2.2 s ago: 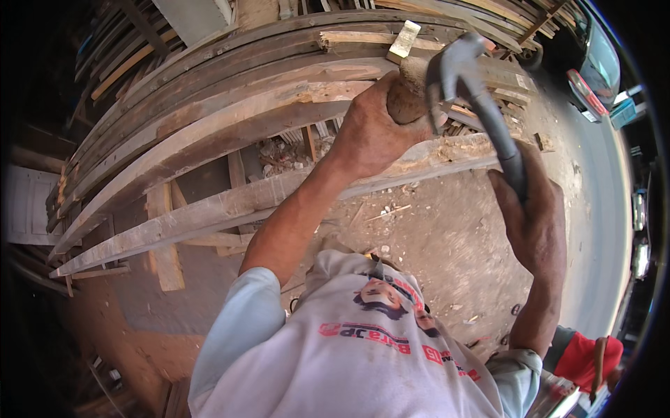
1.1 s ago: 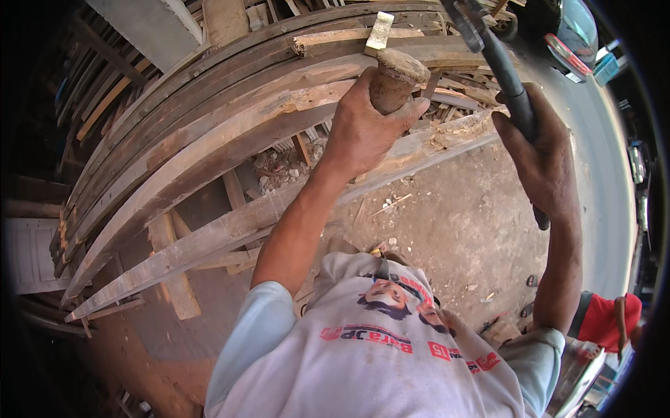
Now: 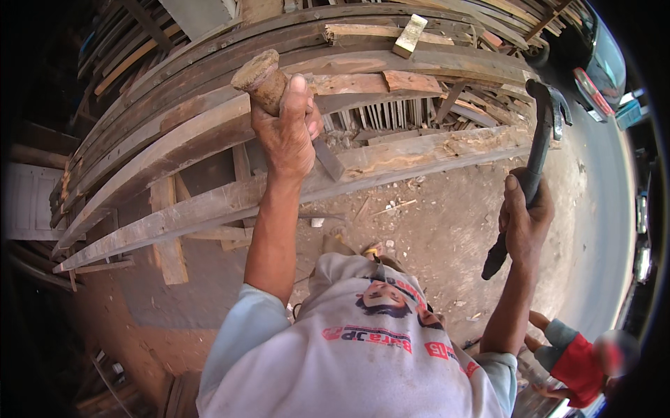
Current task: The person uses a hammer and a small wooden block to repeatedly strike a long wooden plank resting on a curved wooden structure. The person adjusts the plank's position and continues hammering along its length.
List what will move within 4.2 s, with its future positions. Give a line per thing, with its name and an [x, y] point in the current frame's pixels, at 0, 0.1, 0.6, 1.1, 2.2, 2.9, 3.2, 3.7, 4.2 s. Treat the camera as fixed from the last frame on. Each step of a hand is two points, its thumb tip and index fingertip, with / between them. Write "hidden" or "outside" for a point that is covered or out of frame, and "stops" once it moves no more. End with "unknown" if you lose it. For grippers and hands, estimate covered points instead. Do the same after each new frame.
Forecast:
claw hammer with dark handle: [535, 165] [529, 161] [496, 158] [548, 113] [397, 52] [441, 98] [503, 167] [501, 230] [511, 229]
wooden-handled chisel: [291, 117] [289, 118] [288, 116] [308, 99] [325, 88] [302, 113] [306, 109] [393, 140] [445, 228]
left hand: [298, 78]/[297, 88] [295, 79]/[294, 89] [296, 75]/[291, 83] [339, 87]/[310, 71] [358, 73]/[336, 64] [305, 69]/[305, 78] [277, 62]/[307, 74] [403, 149]/[424, 120] [490, 289]/[491, 233]
right hand: [509, 177]/[512, 174] [504, 175]/[506, 172] [472, 174]/[480, 170] [543, 22]/[536, 8] [437, 64]/[424, 34] [456, 137]/[463, 120] [486, 186]/[497, 178] [487, 238]/[493, 238] [494, 257]/[494, 257]

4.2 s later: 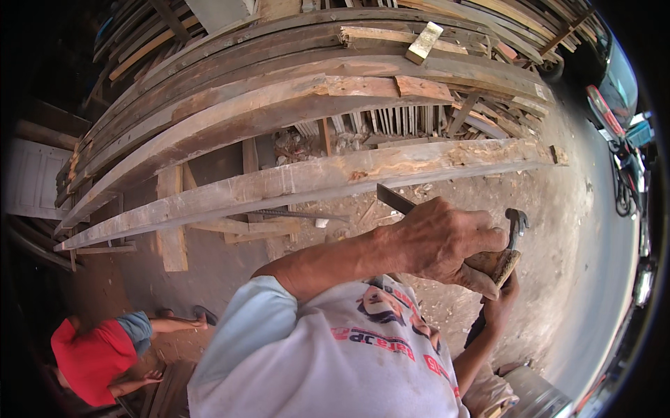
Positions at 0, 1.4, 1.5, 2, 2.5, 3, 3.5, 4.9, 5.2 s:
claw hammer with dark handle: [513, 242] [603, 306] [539, 259] [531, 258] [516, 274] [505, 245] [492, 222] [348, 66] hidden
wooden-handled chisel: [445, 235] [443, 195] [443, 190] [443, 194] [453, 198] [278, 128] [286, 130] [301, 117] [290, 119]
left hand: [486, 300]/[491, 243] [479, 219]/[471, 179] [478, 216]/[470, 176] [477, 216]/[471, 181] [490, 231]/[492, 179] [294, 93]/[285, 91] [317, 102]/[295, 98] [329, 100]/[305, 91] [316, 99]/[298, 99]
right hand: [494, 269]/[494, 269] [567, 279]/[572, 273] [520, 267]/[530, 260] [507, 268]/[515, 264] [501, 269]/[504, 270] [490, 246]/[492, 247] [474, 229]/[482, 226] [410, 97]/[407, 76] outside

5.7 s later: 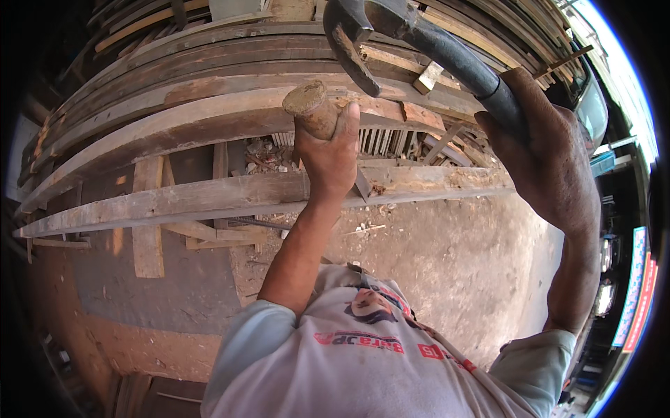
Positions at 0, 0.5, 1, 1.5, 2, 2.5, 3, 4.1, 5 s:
claw hammer with dark handle: [466, 71] [544, 220] [501, 275] [493, 275] [506, 272] [512, 257] [520, 262] [569, 275] [508, 262]
wooden-handled chisel: [325, 127] [381, 127] [469, 245] [449, 236] [456, 227] [458, 213] [457, 199] [453, 200] [451, 204]
left hand: [355, 109]/[335, 103] [398, 105]/[385, 108] [473, 284]/[495, 243] [474, 277]/[488, 242] [483, 257]/[506, 219] [487, 245]/[507, 200] [487, 225]/[492, 188] [487, 225]/[490, 189] [478, 228]/[481, 195]
right hand: [486, 124]/[489, 93] [523, 225]/[531, 221] [488, 274]/[490, 275] [484, 275]/[482, 276] [494, 266]/[495, 264] [499, 260]/[499, 257] [504, 274]/[515, 266] [554, 263]/[554, 264] [495, 264]/[498, 261]

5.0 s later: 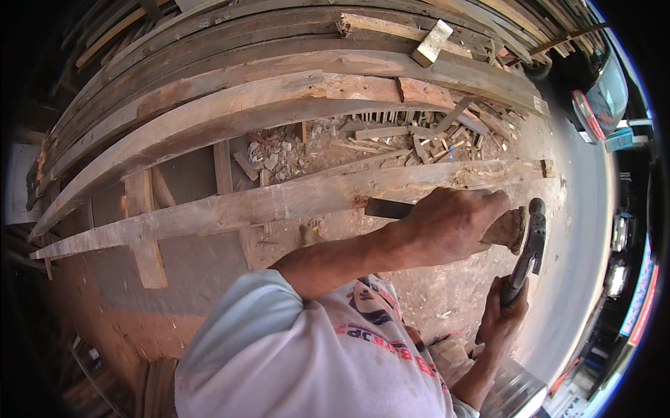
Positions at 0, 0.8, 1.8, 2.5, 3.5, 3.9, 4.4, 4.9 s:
claw hammer with dark handle: [516, 280] [489, 285] [475, 272] [474, 262] [366, 217] [343, 215] [224, 255] [153, 256]
wooden-handled chisel: [452, 219] [415, 220] [306, 159] [256, 67] [229, 57] stops
left hand: [484, 245]/[492, 207] [448, 239]/[459, 216] [340, 170]/[305, 136] [260, 87]/[285, 68] [128, 206]/[120, 190] [261, 318]/[252, 313] [245, 325]/[245, 322] [187, 331]/[188, 330]
right hand: [501, 280]/[505, 277] [475, 284]/[478, 285] [465, 272]/[466, 277] [464, 261]/[462, 262] [354, 232]/[357, 234] [336, 225]/[341, 231] [215, 258]/[234, 266] [141, 246]/[159, 258]

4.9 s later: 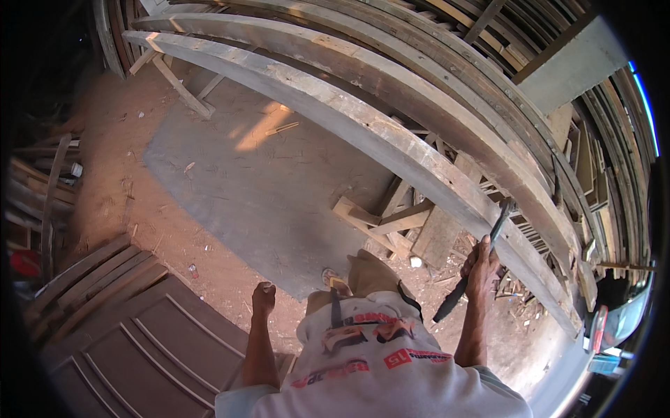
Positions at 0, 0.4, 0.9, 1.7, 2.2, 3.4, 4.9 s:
claw hammer with dark handle: [485, 249] [380, 175] [283, 99] [220, 67] [213, 60] [177, 87] [200, 180]
nail punch with yellow and gray grip: hidden hidden hidden outside outside outside [226, 20]
left hand: [273, 286]/[269, 284] [266, 260]/[263, 258] [232, 249]/[235, 252] [170, 65]/[171, 64] [188, 17]/[190, 16] outside [239, 27]/[249, 32]
right hand: [488, 235]/[477, 251] [368, 179]/[377, 190] [273, 103]/[286, 123] [211, 69]/[220, 81] [202, 62]/[211, 69] [173, 81]/[175, 92] [198, 169]/[206, 169]

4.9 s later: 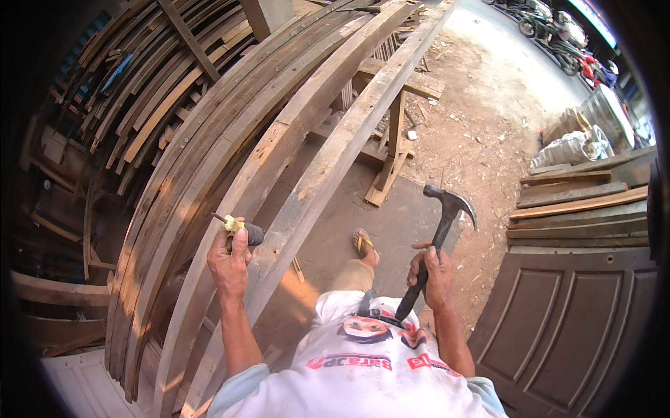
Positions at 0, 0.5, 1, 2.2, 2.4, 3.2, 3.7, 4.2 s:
claw hammer with dark handle: [435, 246] [416, 133] [418, 121] [439, 67] [438, 60] [431, 55] [435, 68] [437, 74]
nail punch with yellow and gray grip: [240, 229] [292, 123] [343, 85] [405, 51] [410, 48] [433, 49] [411, 40] [381, 41]
left hand: [241, 228]/[243, 224] [284, 145]/[294, 152] [327, 111]/[332, 122] [404, 83]/[405, 95] [408, 79]/[408, 91] [433, 80]/[432, 91] [412, 73]/[411, 83] [378, 71]/[377, 81]
right hand: [426, 249]/[418, 250] [408, 132]/[406, 147] [415, 120]/[419, 135] [439, 68]/[443, 76] [436, 61]/[439, 71] [431, 58]/[436, 70] [432, 64]/[440, 73] [437, 74]/[444, 83]

